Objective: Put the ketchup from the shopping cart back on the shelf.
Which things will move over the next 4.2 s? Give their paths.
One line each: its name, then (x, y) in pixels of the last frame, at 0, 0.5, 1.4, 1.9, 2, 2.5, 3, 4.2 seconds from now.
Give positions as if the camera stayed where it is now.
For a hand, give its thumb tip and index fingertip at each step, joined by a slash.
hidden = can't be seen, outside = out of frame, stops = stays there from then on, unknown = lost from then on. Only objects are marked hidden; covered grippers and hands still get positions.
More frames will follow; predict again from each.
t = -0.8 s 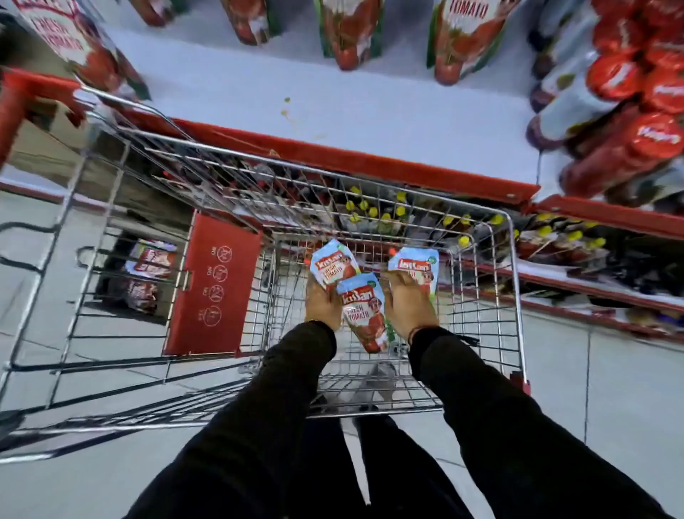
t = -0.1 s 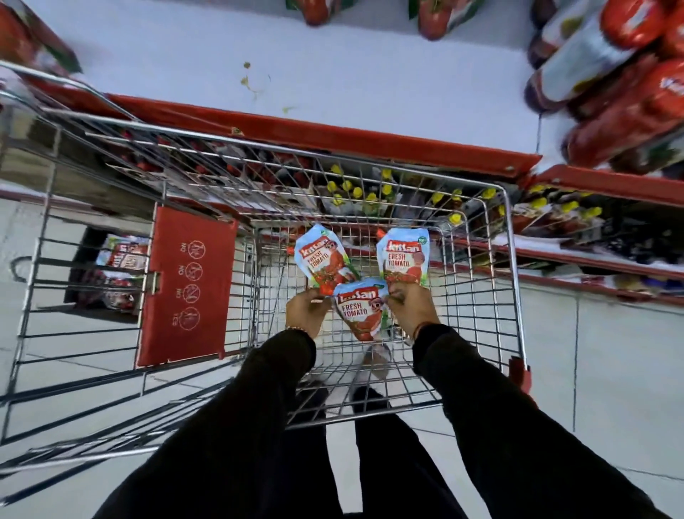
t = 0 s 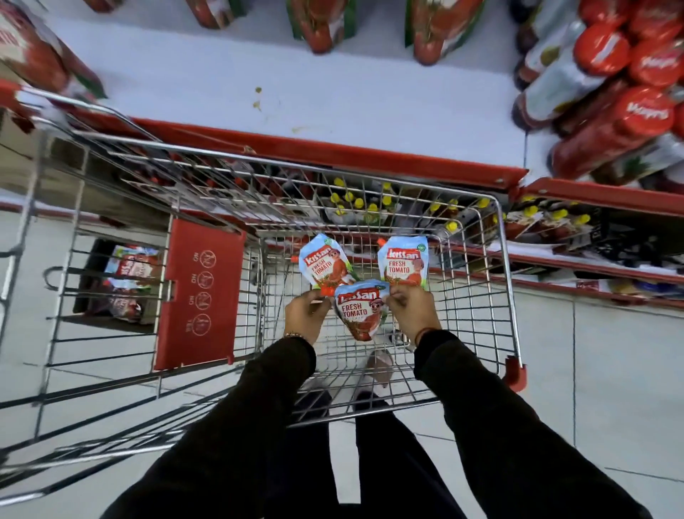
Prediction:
Kissan ketchup pouch: (360, 308) (311, 241) (238, 101) (151, 84) stops
Kissan ketchup pouch: (325, 263) (325, 263) (325, 263) (325, 263) (325, 263) (325, 263) (329, 270) (320, 194)
left hand: (330, 301)/(329, 298) (232, 219)/(237, 223) (71, 28)/(79, 23) (160, 145)/(158, 119) (208, 178)/(213, 161) (293, 264)/(291, 267) (310, 275)/(306, 278) (269, 182)/(268, 175)
right hand: (385, 300)/(387, 305) (327, 217)/(330, 210) (184, 48)/(191, 46) (265, 134)/(265, 129) (291, 171)/(290, 167) (354, 254)/(353, 252) (347, 256)/(345, 255) (357, 201)/(360, 193)

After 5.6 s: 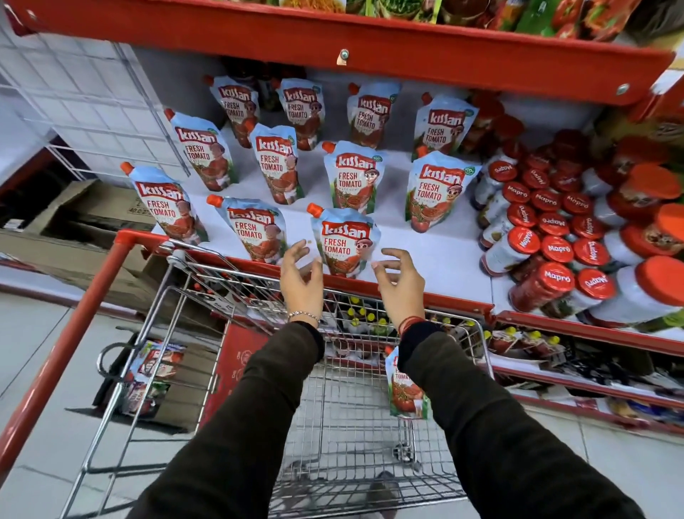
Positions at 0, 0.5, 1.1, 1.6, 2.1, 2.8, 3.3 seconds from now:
Kissan ketchup pouch: (405, 385) (405, 385) (408, 378) (406, 380) (412, 358) (455, 256) (442, 260)
left hand: (318, 259)/(305, 245) (377, 355)/(380, 352) (392, 384)/(389, 381) (385, 385)/(387, 386) (385, 357)/(384, 357) (415, 248)/(414, 246) (406, 257)/(407, 255)
right hand: (376, 265)/(382, 253) (418, 360)/(421, 354) (424, 388)/(424, 391) (427, 388)/(426, 386) (439, 370)/(436, 363) (477, 263)/(483, 263) (466, 271)/(468, 266)

